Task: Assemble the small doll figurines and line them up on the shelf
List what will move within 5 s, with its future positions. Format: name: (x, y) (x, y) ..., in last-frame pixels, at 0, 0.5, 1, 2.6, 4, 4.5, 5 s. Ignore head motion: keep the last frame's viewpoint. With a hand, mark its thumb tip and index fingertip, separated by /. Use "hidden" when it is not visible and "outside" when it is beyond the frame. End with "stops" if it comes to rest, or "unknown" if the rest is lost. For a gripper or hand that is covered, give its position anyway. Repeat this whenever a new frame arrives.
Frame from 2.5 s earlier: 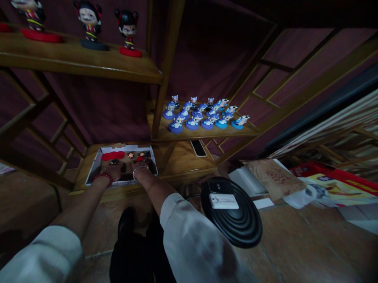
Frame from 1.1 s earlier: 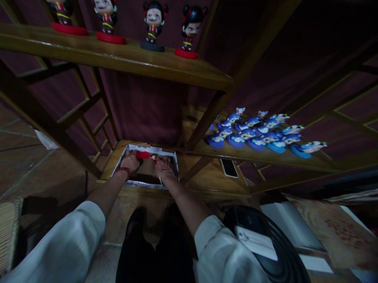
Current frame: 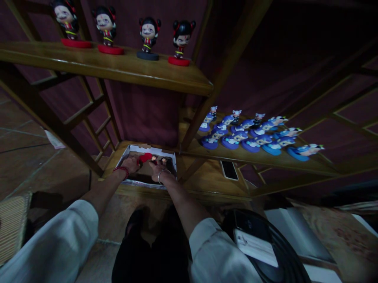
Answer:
small black-haired doll figurine in red: (139, 164) (141, 162) (141, 162) (146, 166) stops
left hand: (140, 166)/(139, 159) (142, 165)/(142, 160) (143, 165)/(145, 161) (148, 166)/(149, 163) (148, 169)/(147, 168) (149, 166)/(149, 167) (146, 162)/(147, 162)
right hand: (154, 178)/(149, 163) (152, 180)/(147, 163) (151, 181)/(146, 164) (148, 169)/(151, 162) unknown

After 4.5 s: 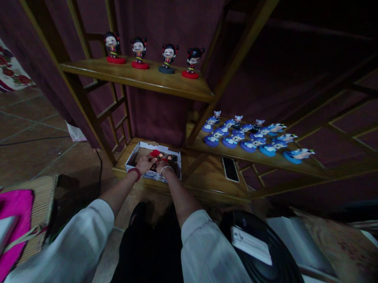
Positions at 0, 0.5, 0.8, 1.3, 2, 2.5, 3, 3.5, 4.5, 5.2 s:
small black-haired doll figurine in red: (155, 164) (154, 162) (154, 163) (154, 164) (155, 163) (157, 158) (158, 161) (159, 187) outside outside
round red figurine base: hidden hidden hidden (151, 157) (151, 157) (150, 157) (148, 163) (140, 203) outside outside
left hand: (157, 160)/(157, 161) (155, 156)/(156, 157) (153, 155)/(155, 155) (154, 161)/(154, 155) (153, 163)/(154, 153) (152, 160)/(153, 154) (155, 166)/(153, 159) (155, 212)/(149, 195) outside/(147, 277) outside/(149, 276)
right hand: (156, 169)/(155, 169) (161, 163)/(159, 161) (162, 161)/(159, 155) (161, 163)/(158, 157) (153, 167)/(153, 163) (156, 163)/(157, 160) (161, 159)/(160, 157) (160, 182)/(161, 178) outside/(161, 276) outside/(160, 267)

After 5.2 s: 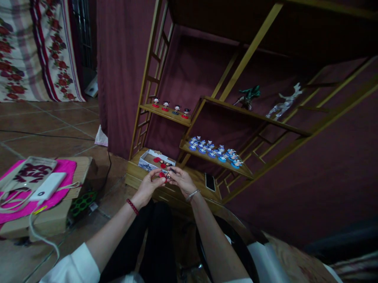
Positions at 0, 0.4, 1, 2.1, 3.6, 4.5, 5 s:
left hand: (166, 179)/(163, 171) (163, 181)/(163, 173) (162, 183)/(161, 172) (160, 181)/(160, 172) (158, 179)/(164, 180) (157, 180)/(163, 180) (160, 182)/(161, 175)
right hand: (168, 172)/(167, 169) (165, 173)/(165, 170) (165, 176)/(165, 171) (163, 175)/(163, 169) (162, 179)/(159, 173) stops

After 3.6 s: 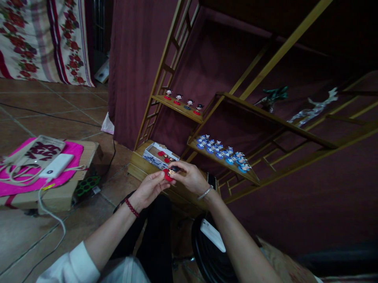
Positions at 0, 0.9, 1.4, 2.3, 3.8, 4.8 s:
small black-haired doll figurine in red: (171, 174) (171, 173) (171, 172) (174, 166) (178, 143) (180, 138)
round red figurine base: (166, 172) (166, 172) (166, 171) (168, 165) (174, 142) (176, 137)
left hand: (166, 174)/(172, 175) (166, 174)/(171, 175) (168, 177)/(169, 170) (170, 170)/(171, 164) (176, 145)/(176, 141) (179, 139)/(177, 136)
right hand: (171, 174)/(167, 168) (170, 174)/(167, 168) (171, 173)/(168, 169) (174, 169)/(170, 159) (178, 148)/(177, 138) (177, 143)/(177, 136)

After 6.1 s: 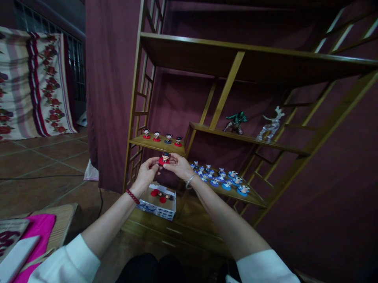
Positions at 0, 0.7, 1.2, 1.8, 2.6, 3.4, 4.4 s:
small black-haired doll figurine in red: (165, 158) (157, 143) (150, 137) (146, 136) stops
round red figurine base: (162, 162) (154, 146) (148, 140) (145, 139) stops
left hand: (160, 165)/(161, 159) (149, 154)/(152, 145) (142, 149)/(146, 141) (140, 145)/(143, 139) (141, 145)/(142, 139) (143, 144)/(143, 139) (143, 147)/(141, 139)
right hand: (163, 166)/(165, 158) (154, 149)/(156, 142) (147, 143)/(149, 138) (143, 141)/(146, 136) (141, 140)/(145, 135) (141, 140)/(145, 136) (143, 141)/(148, 136)

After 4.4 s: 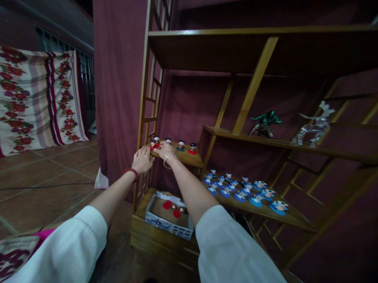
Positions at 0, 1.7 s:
left hand: (154, 157)/(151, 148) (168, 229)/(171, 219)
right hand: (154, 150)/(159, 144) (179, 225)/(176, 222)

